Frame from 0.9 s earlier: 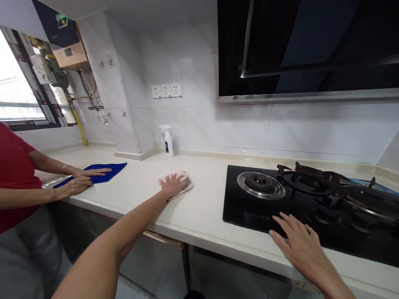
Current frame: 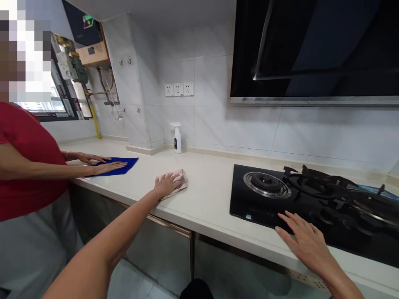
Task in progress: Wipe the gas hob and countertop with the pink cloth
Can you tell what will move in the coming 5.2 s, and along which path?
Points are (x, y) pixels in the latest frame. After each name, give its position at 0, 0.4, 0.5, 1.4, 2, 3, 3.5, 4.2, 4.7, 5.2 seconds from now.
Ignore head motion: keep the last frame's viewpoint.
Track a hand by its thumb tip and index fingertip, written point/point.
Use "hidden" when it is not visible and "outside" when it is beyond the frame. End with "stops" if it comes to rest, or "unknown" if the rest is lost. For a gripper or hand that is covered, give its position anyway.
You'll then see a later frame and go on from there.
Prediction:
pink cloth: (174, 183) (192, 197) (209, 202) (157, 202) (231, 233) (157, 206) (248, 234) (184, 213) (231, 230) (258, 241)
left hand: (181, 184)/(184, 181) (203, 199)/(203, 189) (221, 205)/(219, 194) (162, 201)/(162, 191) (244, 261)/(238, 231) (165, 214)/(161, 201) (263, 259)/(255, 233) (187, 224)/(183, 208) (240, 246)/(234, 225) (277, 271)/(267, 233)
right hand: (278, 229)/(278, 216) (276, 229)/(278, 217) (276, 229)/(278, 216) (278, 229)/(278, 217) (279, 231)/(280, 217) (277, 228)/(278, 216) (281, 225)/(278, 215) (279, 225)/(277, 216) (279, 225)/(277, 216) (289, 223)/(276, 213)

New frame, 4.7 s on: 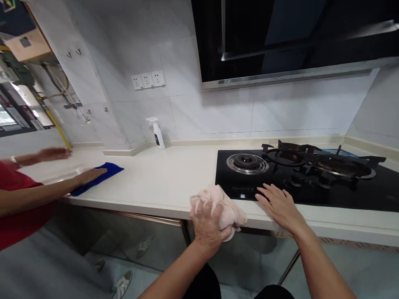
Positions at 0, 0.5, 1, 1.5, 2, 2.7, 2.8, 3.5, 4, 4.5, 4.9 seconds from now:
pink cloth: (218, 212) (242, 216) (235, 217) (260, 220) (245, 217) (226, 214) (227, 214) (255, 216) (276, 217) (255, 199) (222, 196)
left hand: (227, 223)/(220, 207) (259, 237)/(248, 207) (197, 194)/(201, 191) (203, 194)/(202, 191) (204, 194)/(204, 190) (202, 193)/(202, 190) (202, 193)/(202, 190) (202, 192)/(203, 190) (203, 192)/(203, 190) (204, 192)/(204, 190) (202, 188)/(198, 179)
right hand: (259, 198)/(258, 190) (264, 195)/(254, 188) (221, 221)/(217, 200) (251, 226)/(247, 209) unknown

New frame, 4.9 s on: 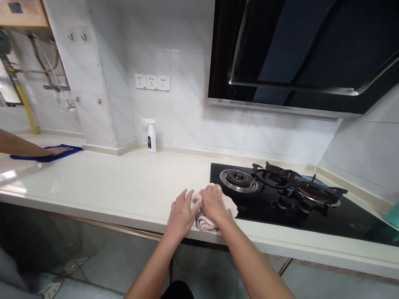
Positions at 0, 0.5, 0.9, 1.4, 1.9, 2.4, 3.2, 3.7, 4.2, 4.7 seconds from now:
pink cloth: (215, 212) (229, 231) (274, 234) (239, 205) (212, 212) (255, 216) (289, 237) (310, 243) (332, 248) (324, 233)
left hand: (197, 202)/(193, 192) (199, 206)/(198, 202) (202, 208)/(199, 204) (202, 205)/(199, 200) (198, 204)/(194, 194) (200, 205)/(197, 202) stops
right hand: (199, 198)/(201, 196) (220, 226)/(216, 219) (259, 217)/(257, 210) (224, 191)/(226, 192) (195, 205)/(192, 200) (246, 205)/(241, 202) (287, 225)/(281, 217) unknown

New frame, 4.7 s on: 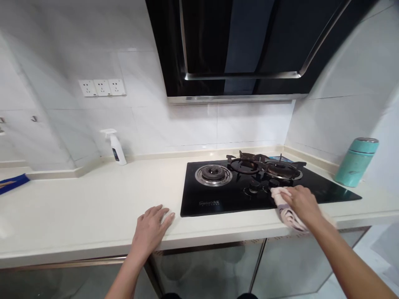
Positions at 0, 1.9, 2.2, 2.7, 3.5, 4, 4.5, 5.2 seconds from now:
pink cloth: (292, 208) hidden (226, 232) (200, 242) (209, 226) (225, 233) (222, 234) (240, 235)
left hand: (170, 215)/(169, 211) (171, 214)/(170, 211) (171, 215)/(170, 212) (170, 214)/(171, 213) (175, 216)/(174, 208) (234, 239)/(219, 214) (231, 259)/(226, 217) (241, 255)/(236, 228)

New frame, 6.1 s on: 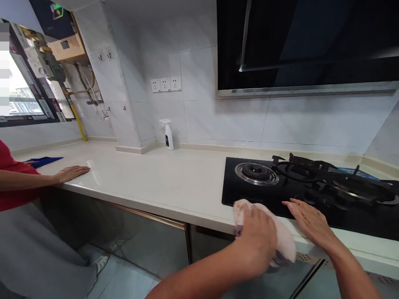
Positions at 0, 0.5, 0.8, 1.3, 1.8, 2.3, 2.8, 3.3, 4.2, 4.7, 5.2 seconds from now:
pink cloth: (265, 231) (241, 229) (197, 219) (264, 235) (227, 227) (225, 199) (248, 211) (198, 190) (209, 185) (167, 188) (212, 217)
left hand: (275, 249)/(267, 221) (243, 249)/(243, 221) (198, 228)/(198, 208) (278, 260)/(261, 221) (230, 246)/(228, 215) (228, 209)/(224, 189) (265, 224)/(256, 203) (212, 192)/(206, 184) (218, 186)/(215, 178) (174, 189)/(171, 182) (219, 224)/(215, 210)
right hand: (292, 208)/(283, 206) (287, 211)/(282, 206) (284, 212)/(282, 206) (286, 213)/(284, 206) (286, 214)/(284, 206) stops

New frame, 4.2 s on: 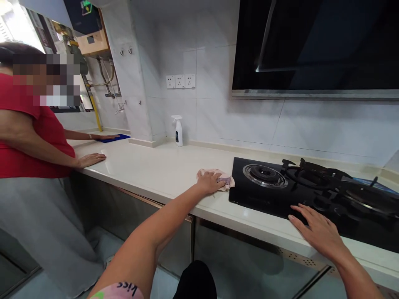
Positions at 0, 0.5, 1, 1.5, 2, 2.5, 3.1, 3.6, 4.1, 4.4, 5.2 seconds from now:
pink cloth: (216, 181) (176, 181) (218, 212) (220, 214) (155, 195) (222, 217) (214, 215) (187, 197) (205, 185) (222, 187) (206, 189)
left hand: (225, 183)/(222, 175) (182, 182)/(179, 175) (225, 218)/(222, 205) (225, 234)/(219, 209) (161, 203)/(157, 187) (232, 236)/(226, 212) (216, 236)/(215, 212) (192, 198)/(191, 190) (212, 183)/(212, 185) (234, 194)/(230, 190) (212, 184)/(211, 184)

